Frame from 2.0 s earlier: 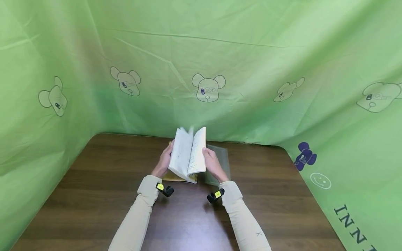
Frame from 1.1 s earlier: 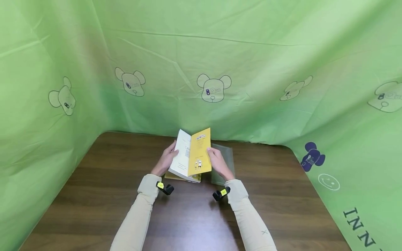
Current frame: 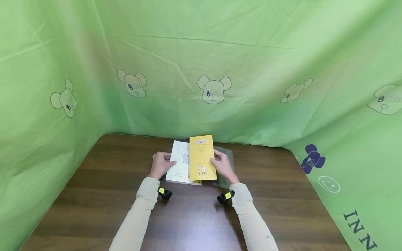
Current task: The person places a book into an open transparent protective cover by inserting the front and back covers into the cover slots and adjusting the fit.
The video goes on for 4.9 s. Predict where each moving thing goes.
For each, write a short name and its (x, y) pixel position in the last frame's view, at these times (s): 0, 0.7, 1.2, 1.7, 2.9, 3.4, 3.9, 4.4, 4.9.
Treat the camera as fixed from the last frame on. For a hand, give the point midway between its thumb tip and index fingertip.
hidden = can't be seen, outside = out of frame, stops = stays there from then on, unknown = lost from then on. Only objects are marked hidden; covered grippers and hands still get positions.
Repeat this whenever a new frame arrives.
left hand: (176, 159) (191, 152) (207, 149) (209, 150) (214, 161) (213, 166) stops
right hand: (215, 154) (214, 154) (213, 149) (217, 162) (222, 173) unknown

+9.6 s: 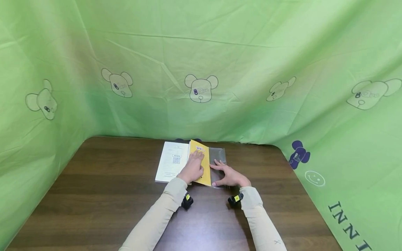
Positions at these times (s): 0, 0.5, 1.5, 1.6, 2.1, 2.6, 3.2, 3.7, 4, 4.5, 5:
yellow paperback book: (185, 162) (186, 162) (187, 163) (187, 163) (190, 164) (190, 165) (191, 165) stops
left hand: (206, 161) (198, 157) (202, 158) (203, 158) (206, 160) (203, 164) (205, 169) stops
right hand: (215, 176) (214, 175) (215, 175) (215, 175) (216, 175) (216, 175) (215, 177) (216, 176) (216, 175) (227, 166) (228, 167)

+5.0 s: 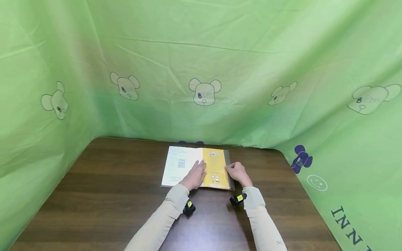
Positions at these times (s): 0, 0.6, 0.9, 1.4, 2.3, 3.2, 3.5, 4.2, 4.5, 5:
yellow paperback book: (197, 167) (196, 167) (196, 166) (194, 165) (189, 165) (182, 165) (180, 165) (184, 167) (189, 168) (195, 168)
transparent plastic book cover: (226, 165) (222, 165) (219, 164) (214, 162) (201, 160) (185, 163) (182, 165) (184, 167) (189, 168) (195, 168)
left hand: (210, 169) (206, 165) (205, 164) (204, 160) (202, 152) (178, 154) (172, 159) (175, 169) (180, 169) (187, 170)
right hand: (230, 170) (225, 166) (222, 164) (219, 159) (205, 150) (192, 164) (190, 168) (193, 168) (197, 169) (204, 170)

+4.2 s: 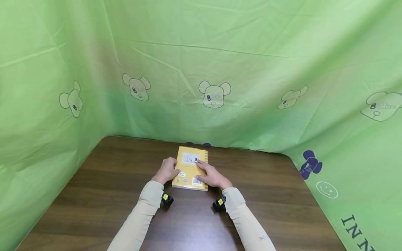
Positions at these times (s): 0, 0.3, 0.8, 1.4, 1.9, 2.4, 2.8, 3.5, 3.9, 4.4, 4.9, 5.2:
yellow paperback book: (191, 168) (196, 169) (202, 170) (205, 171) (206, 171) (206, 172) (205, 169) (202, 164) (199, 161) (206, 149) (207, 147) (205, 155)
transparent plastic book cover: (191, 168) (196, 169) (202, 170) (205, 171) (206, 171) (206, 172) (205, 169) (202, 164) (199, 161) (206, 149) (207, 147) (205, 155)
left hand: (182, 170) (187, 171) (194, 171) (198, 175) (198, 176) (200, 177) (201, 172) (217, 174) (208, 166) (209, 160) (211, 158) (204, 159)
right hand: (200, 170) (204, 171) (211, 172) (221, 167) (223, 168) (222, 167) (221, 161) (218, 157) (214, 154) (213, 149) (215, 152) (221, 151)

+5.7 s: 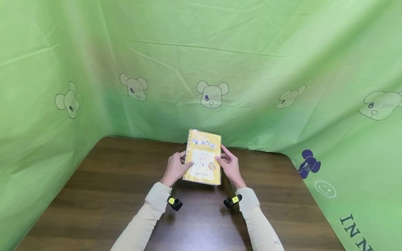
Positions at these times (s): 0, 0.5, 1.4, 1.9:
yellow paperback book: (203, 158) (203, 163) (201, 167) (201, 167)
transparent plastic book cover: (203, 158) (203, 163) (201, 167) (201, 167)
left hand: (195, 159) (192, 166) stops
right hand: (222, 151) (224, 158) (219, 165) (218, 165)

